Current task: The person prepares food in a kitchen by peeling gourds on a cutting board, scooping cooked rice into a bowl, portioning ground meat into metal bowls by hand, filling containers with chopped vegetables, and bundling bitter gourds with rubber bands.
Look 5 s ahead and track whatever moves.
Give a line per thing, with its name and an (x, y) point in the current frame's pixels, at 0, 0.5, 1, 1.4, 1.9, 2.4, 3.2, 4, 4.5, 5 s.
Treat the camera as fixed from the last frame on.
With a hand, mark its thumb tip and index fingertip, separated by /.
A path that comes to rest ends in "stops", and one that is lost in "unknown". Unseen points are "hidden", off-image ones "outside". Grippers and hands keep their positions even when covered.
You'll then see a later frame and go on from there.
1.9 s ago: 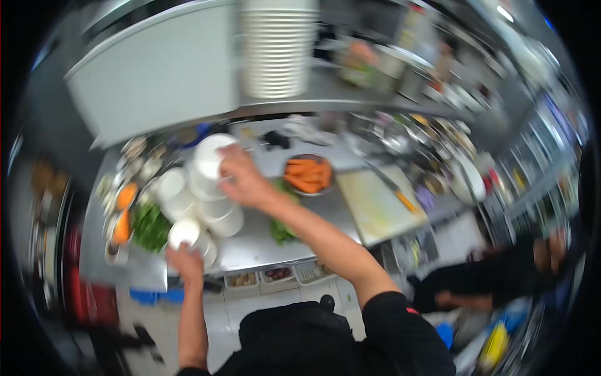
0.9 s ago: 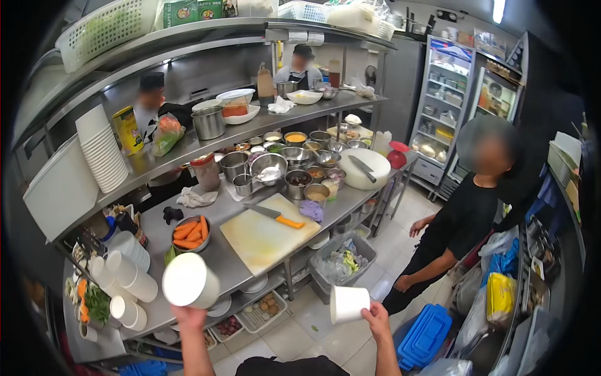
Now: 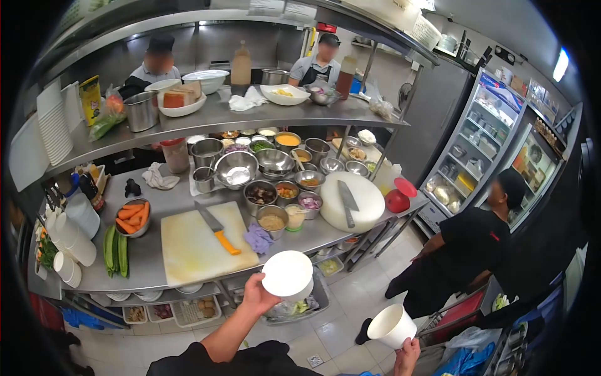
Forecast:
tall white paper tub: (393, 326) (443, 278) (448, 227) (448, 205) (419, 185) (403, 180) (375, 151) stops
short white paper bowl: (288, 275) (372, 243) (420, 213) (427, 183) (396, 166) (395, 159) (383, 144) (378, 144) stops
metal bowl of chopped green vegetables: hidden (373, 168) (373, 168) (373, 168) (373, 168) (373, 168) (373, 168) (385, 164) (342, 142) (342, 148)
left hand: (263, 275)/(280, 266) (363, 245)/(367, 243) (417, 213)/(416, 216) (427, 185)/(421, 185) (399, 169)/(393, 170) (404, 178)/(396, 182) (381, 152)/(373, 155) (422, 199)/(415, 201) (435, 269)/(432, 276) (435, 277)/(432, 286)
right hand: (407, 341)/(407, 337) (455, 288)/(452, 287) (459, 233)/(454, 232) (455, 211)/(451, 209) (430, 186)/(428, 186) (410, 179)/(408, 178) (388, 150)/(388, 148) (388, 159)/(391, 160) (347, 140)/(346, 141) (361, 127)/(357, 123)

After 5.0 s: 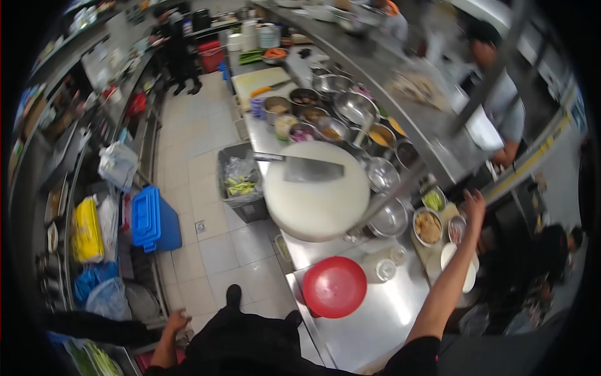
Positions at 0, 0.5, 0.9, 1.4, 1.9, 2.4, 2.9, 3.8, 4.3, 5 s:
thin yellow rubber band: hidden hidden hidden hidden hidden hidden hidden (49, 104) (115, 66) (215, 40)
left hand: (189, 319)/(182, 309) (176, 216)/(167, 188) (123, 167)/(133, 164) (117, 105)/(131, 97) (137, 125)/(136, 127) (123, 145)/(121, 153) (120, 132)/(120, 143) (123, 129)/(123, 140) (131, 127)/(130, 134) (180, 86)/(182, 87)
right hand: (464, 192)/(472, 190) (158, 221)/(159, 210) (195, 196)/(202, 187) (120, 87)/(121, 82) (136, 93)/(135, 104) (81, 97)/(80, 97) (49, 113)/(48, 114) (49, 102)/(48, 103) (116, 64)/(115, 65) (217, 39)/(220, 40)

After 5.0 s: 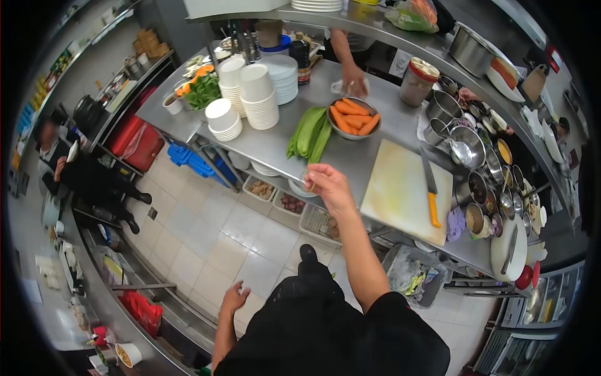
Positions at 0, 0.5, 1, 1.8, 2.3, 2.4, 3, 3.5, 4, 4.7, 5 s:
bunch of green bitter gourds: (311, 133) (311, 133) (310, 134) (310, 132) (299, 117) (299, 109) (293, 118) (283, 129) (295, 134) (276, 255) (234, 288)
thin yellow rubber band: (306, 179) hidden hidden (338, 163) (338, 163) (338, 163) (338, 163) hidden hidden hidden hidden
left hand: (250, 290)/(242, 281) (302, 130)/(292, 128) (305, 128)/(303, 133) (309, 123)/(311, 127) (295, 124)/(301, 117) (295, 123)/(301, 110) (288, 120)/(300, 122) (274, 121)/(299, 123) (287, 124)/(313, 135) (280, 254)/(274, 278) (232, 288)/(225, 304)
right hand: (311, 174)/(309, 169) (338, 162)/(342, 158) (312, 137)/(321, 141) (316, 129)/(321, 140) (292, 128)/(319, 115) (291, 124)/(316, 106) (285, 120)/(313, 113) (310, 133)/(324, 127) (344, 165)/(346, 166) (250, 288)/(250, 289) (207, 309)/(208, 310)

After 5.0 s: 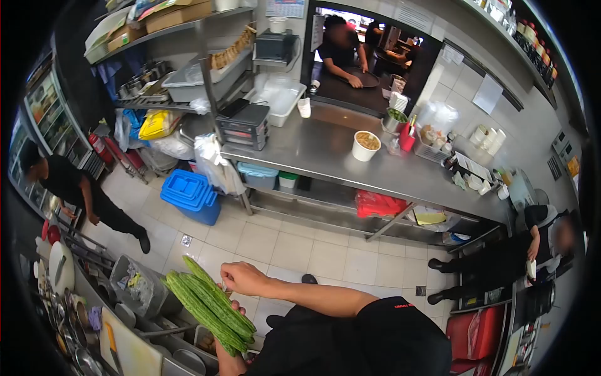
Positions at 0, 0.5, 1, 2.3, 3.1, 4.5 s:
bunch of green bitter gourds: (209, 305) (266, 251) (270, 250) (193, 274) (127, 202) (76, 151)
left hand: (206, 305)/(218, 287) (261, 247)/(283, 242) (263, 244)/(281, 248) (186, 272)/(196, 269) (131, 212)/(137, 215) (74, 151)/(75, 153)
right hand: (228, 279)/(229, 278) (283, 244)/(281, 243) (295, 208)/(286, 217) (181, 238)/(185, 241) (119, 192)/(116, 199) (76, 149)/(77, 151)

